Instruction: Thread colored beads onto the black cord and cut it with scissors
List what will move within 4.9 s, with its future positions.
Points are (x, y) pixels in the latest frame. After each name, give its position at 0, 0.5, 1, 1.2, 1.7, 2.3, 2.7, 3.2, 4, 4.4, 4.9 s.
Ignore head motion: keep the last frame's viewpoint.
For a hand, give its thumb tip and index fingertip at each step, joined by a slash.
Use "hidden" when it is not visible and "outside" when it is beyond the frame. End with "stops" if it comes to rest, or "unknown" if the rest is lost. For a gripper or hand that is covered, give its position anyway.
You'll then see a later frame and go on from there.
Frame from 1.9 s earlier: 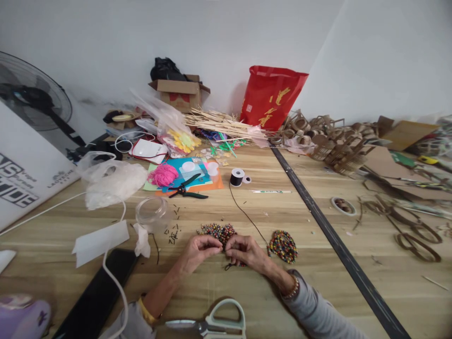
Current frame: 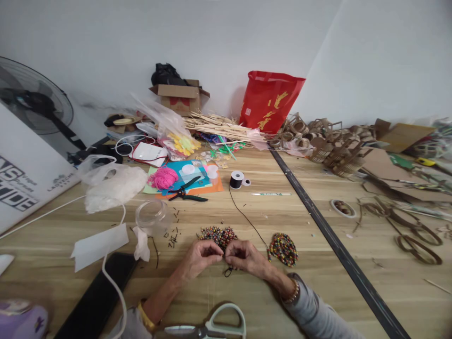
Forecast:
left hand: (224, 259)/(223, 257) (224, 259)/(223, 257) (224, 259)/(223, 257) (225, 260)/(223, 258) (224, 261)/(224, 259) (224, 263)/(223, 258) (225, 263)/(221, 259) (225, 262)/(220, 260) (223, 254)/(219, 257) (223, 252)/(220, 255) (216, 246)/(217, 248)
right hand: (224, 261)/(228, 262) (223, 261)/(228, 262) (223, 261)/(228, 262) (223, 261)/(228, 262) (224, 262)/(227, 262) (223, 263)/(227, 258) (223, 264)/(228, 259) (223, 268)/(228, 260) (227, 265)/(227, 259) (226, 260)/(227, 256) (227, 248)/(230, 251)

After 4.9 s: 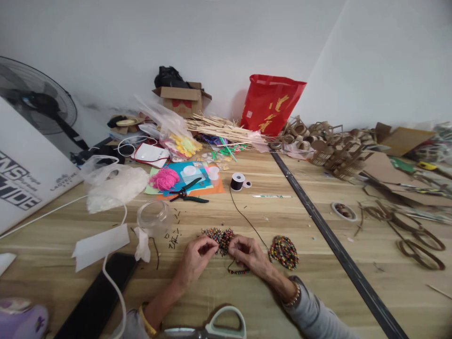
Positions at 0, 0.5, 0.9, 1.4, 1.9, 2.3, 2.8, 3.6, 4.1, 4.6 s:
left hand: (217, 247)/(218, 249) (214, 254)/(217, 257) (211, 251)/(215, 255) (212, 249)/(216, 251) (213, 249)/(216, 252) (216, 249)/(218, 250) (221, 254)/(221, 252) stops

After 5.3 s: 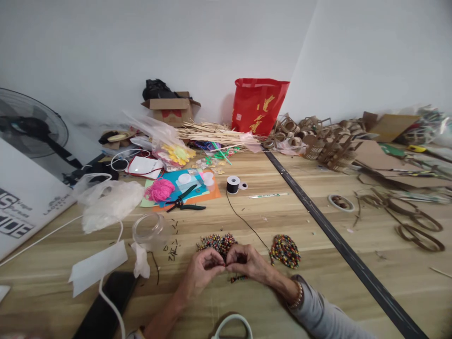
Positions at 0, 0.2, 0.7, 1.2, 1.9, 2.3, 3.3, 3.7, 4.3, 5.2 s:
black cord strung with colored beads: (235, 278) (235, 279) (231, 280) (233, 270) (233, 275) (232, 277) (241, 272) (242, 273) (239, 274) (229, 268)
left hand: (225, 269)/(222, 264) (226, 269)/(222, 269) (224, 263)/(223, 267) (220, 258)/(218, 263) (225, 265)/(226, 271) (224, 265)/(226, 272) (209, 245)/(208, 229) (218, 247)/(217, 231) (203, 241)/(207, 233) (214, 256)/(216, 261)
right hand: (226, 270)/(229, 268) (226, 271)/(230, 267) (227, 275)/(229, 273) (230, 264)/(229, 262) (227, 269)/(229, 269) (226, 270)/(227, 267) (234, 251)/(237, 255) (232, 253)/(236, 256) (227, 261)/(228, 258) (225, 261)/(227, 265)

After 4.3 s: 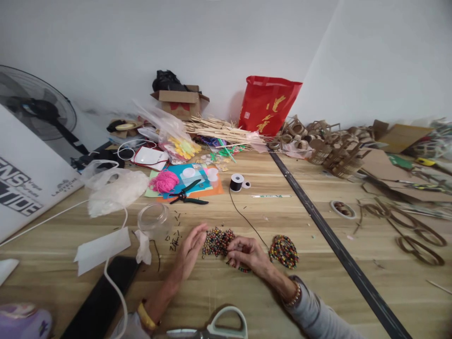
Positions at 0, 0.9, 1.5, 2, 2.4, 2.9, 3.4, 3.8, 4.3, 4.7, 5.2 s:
black cord strung with colored beads: (239, 268) (230, 262) (230, 266) (230, 265) (231, 267) (228, 266) (227, 265) (227, 265) (228, 266) (228, 267) (229, 273)
left hand: (206, 233)/(209, 227) (215, 249)/(216, 254) (221, 256)/(221, 254) (222, 257)/(221, 255) (222, 258)/(220, 255) stops
right hand: (229, 254)/(229, 252) (226, 254)/(228, 259) (226, 255)/(228, 259) (225, 256)/(228, 260) (225, 257)/(228, 261) (224, 257)/(228, 263) stops

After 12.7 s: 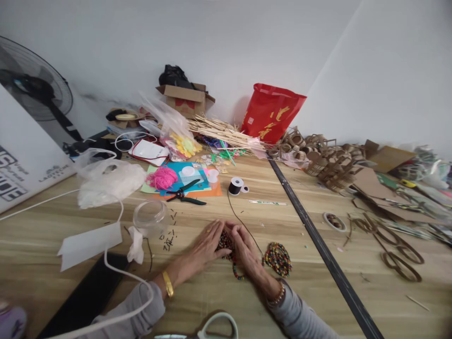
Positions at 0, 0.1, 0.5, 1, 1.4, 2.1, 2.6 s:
black cord strung with colored beads: (237, 274) (239, 273) (245, 268) (244, 266) (236, 275) (234, 282) (227, 266)
left hand: (230, 252)/(226, 225) (228, 246)/(224, 224) (209, 233)/(212, 221) (214, 244)/(216, 237) (222, 263)/(219, 277) unknown

